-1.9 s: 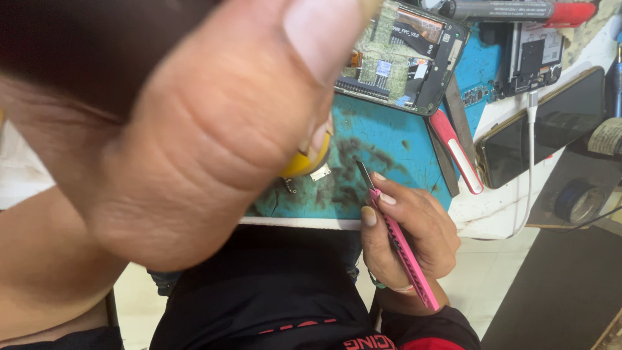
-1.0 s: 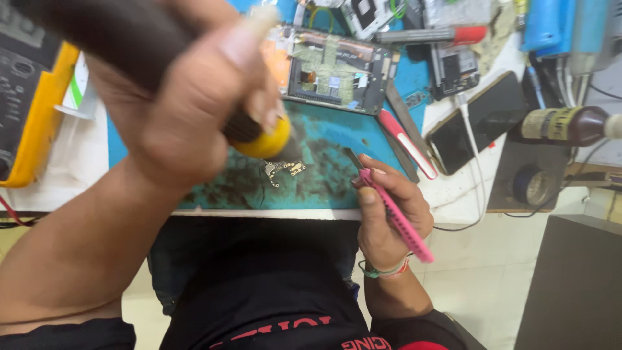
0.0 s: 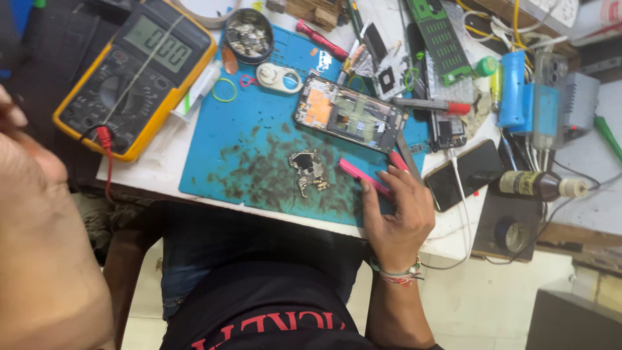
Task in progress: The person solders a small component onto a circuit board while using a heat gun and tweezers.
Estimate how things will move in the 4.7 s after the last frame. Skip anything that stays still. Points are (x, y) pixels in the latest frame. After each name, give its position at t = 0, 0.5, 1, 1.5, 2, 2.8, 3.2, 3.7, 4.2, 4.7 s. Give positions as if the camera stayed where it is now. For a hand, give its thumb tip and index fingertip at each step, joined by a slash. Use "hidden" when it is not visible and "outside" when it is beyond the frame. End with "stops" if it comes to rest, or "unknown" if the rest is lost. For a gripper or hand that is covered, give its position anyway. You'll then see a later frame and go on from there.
flux syringe with green and white label: (197, 92) (197, 92) (197, 92) (197, 92) (230, 128) (261, 143) (263, 145) (267, 146) (276, 152) (278, 156)
metal tweezers: hidden hidden hidden hidden hidden (363, 32) (364, 16) (375, 20) (384, 124) (373, 127)
left hand: outside/(9, 122) (28, 120)/(28, 138) (52, 163)/(77, 139) (219, 126)/(192, 97) (228, 138)/(222, 124) (258, 161)/(263, 139) (259, 163)/(265, 141) (263, 162)/(268, 140) (269, 164)/(276, 141) (272, 167)/(278, 143)
right hand: (367, 183)/(384, 172) (359, 184)/(374, 171) (363, 186)/(378, 174) (382, 202)/(396, 194) (390, 182)/(409, 170) (343, 87)/(363, 92) (354, 71)/(347, 66) (384, 3)/(388, 11) (394, 121)/(397, 110) (382, 127)/(390, 115)

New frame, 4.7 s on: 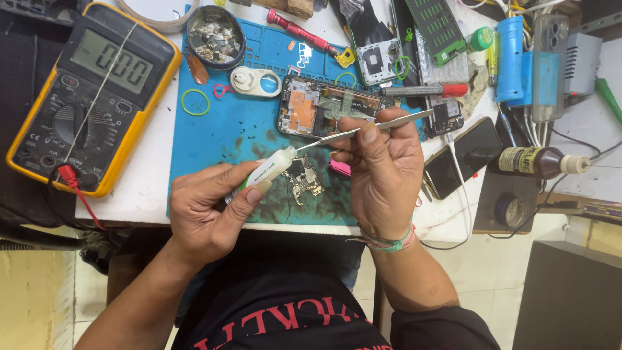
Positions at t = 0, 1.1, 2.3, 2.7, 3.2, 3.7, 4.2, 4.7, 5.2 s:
flux syringe with green and white label: (265, 172) (241, 139) (222, 124) (222, 124) (222, 124) (222, 124) (222, 124) (241, 125) (268, 167)
metal tweezers: (364, 129) (384, 181) (354, 221) (354, 220) (354, 220) (355, 221) (363, 227) (360, 221) (350, 210)
left hand: (259, 187)/(262, 160) (240, 154)/(229, 125) (308, 204)/(293, 167) (309, 203)/(294, 167) (309, 203)/(293, 167) (308, 204)/(292, 168) (308, 202)/(289, 160) (249, 138)/(236, 118) (273, 175)/(270, 148)
right hand: (374, 130)/(382, 113) (397, 198)/(401, 183) (350, 223)/(350, 213) (350, 223)/(351, 213) (352, 226)/(351, 214) (354, 227)/(353, 216) (361, 227)/(362, 220) (351, 223)/(358, 212) (345, 218)/(350, 201)

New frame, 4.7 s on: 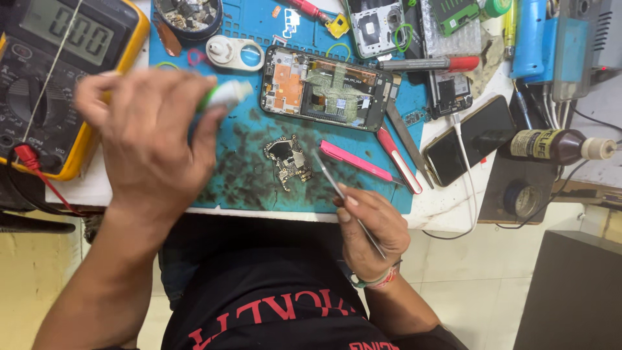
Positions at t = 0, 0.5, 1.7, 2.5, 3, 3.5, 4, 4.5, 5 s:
flux syringe with green and white label: (216, 97) (246, 145) (253, 152) (230, 102) (196, 88) stops
metal tweezers: (350, 206) (337, 194) (346, 197) (341, 207) (343, 212) (341, 211) (341, 211) (343, 212) (334, 212)
left hand: (223, 112)/(207, 88) (251, 154)/(244, 122) (237, 151)/(253, 132) (238, 123)/(224, 94) (297, 190)/(289, 160) stops
right hand: (341, 208)/(348, 196) (332, 203)/(337, 184) (342, 200)/(345, 186) (333, 210)/(342, 205) (338, 208)/(341, 201) (334, 205)/(337, 199) (335, 207)/(339, 199) (338, 212)/(342, 206) (330, 212)/(334, 205)

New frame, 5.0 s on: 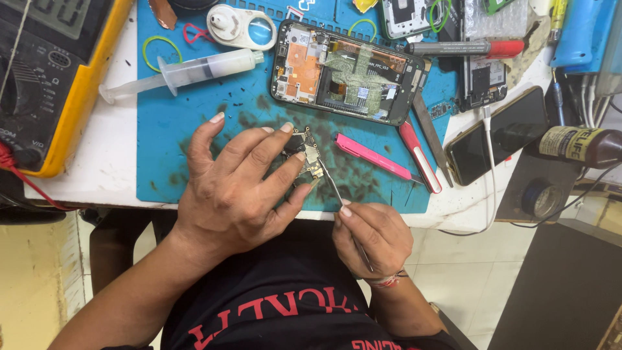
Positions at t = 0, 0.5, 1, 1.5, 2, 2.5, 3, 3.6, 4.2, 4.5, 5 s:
black heat gun with yellow collar: hidden hidden hidden hidden hidden hidden hidden (223, 261) (77, 300) (218, 109) (226, 102)
metal tweezers: (345, 212) (340, 213) (336, 214) (336, 213) (344, 220) (387, 253) (332, 287) (254, 233) (397, 246) (395, 232) (394, 223)
left hand: (306, 185)/(298, 157) (307, 185)/(298, 157) (308, 185)/(299, 157) (307, 186)/(298, 157) (303, 195)/(297, 163) (123, 229)/(76, 195) (110, 235)/(48, 205) (200, 299)/(129, 254) outside/(91, 281) (336, 88)/(314, 111) (366, 118)/(314, 148)
right hand: (340, 210)/(346, 207) (336, 215)/(336, 210) (333, 218)/(326, 213) (335, 220)/(326, 213) (342, 223)/(341, 222) (379, 248)/(386, 230) (304, 284)/(310, 300) (231, 258)/(212, 265) (393, 273)/(386, 223) (374, 215)/(382, 202) (373, 205)/(380, 195)

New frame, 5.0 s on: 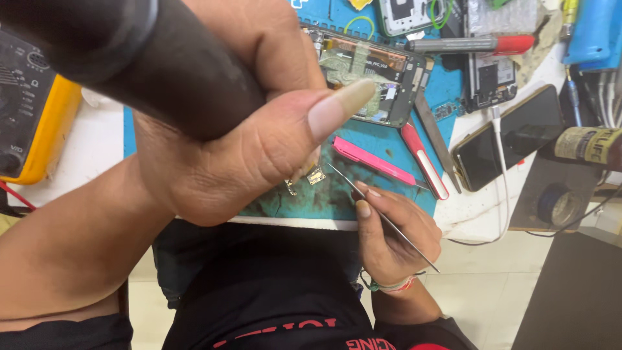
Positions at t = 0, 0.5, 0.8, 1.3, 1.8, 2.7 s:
black heat gun with yellow collar: (185, 78) (181, 89) (189, 89) (193, 92) (191, 86) (192, 84)
left hand: (332, 99)/(282, 130) (324, 107)/(272, 149) (323, 110)/(279, 146) (342, 118)/(288, 141) (349, 120)/(299, 145) (347, 120)/(296, 149)

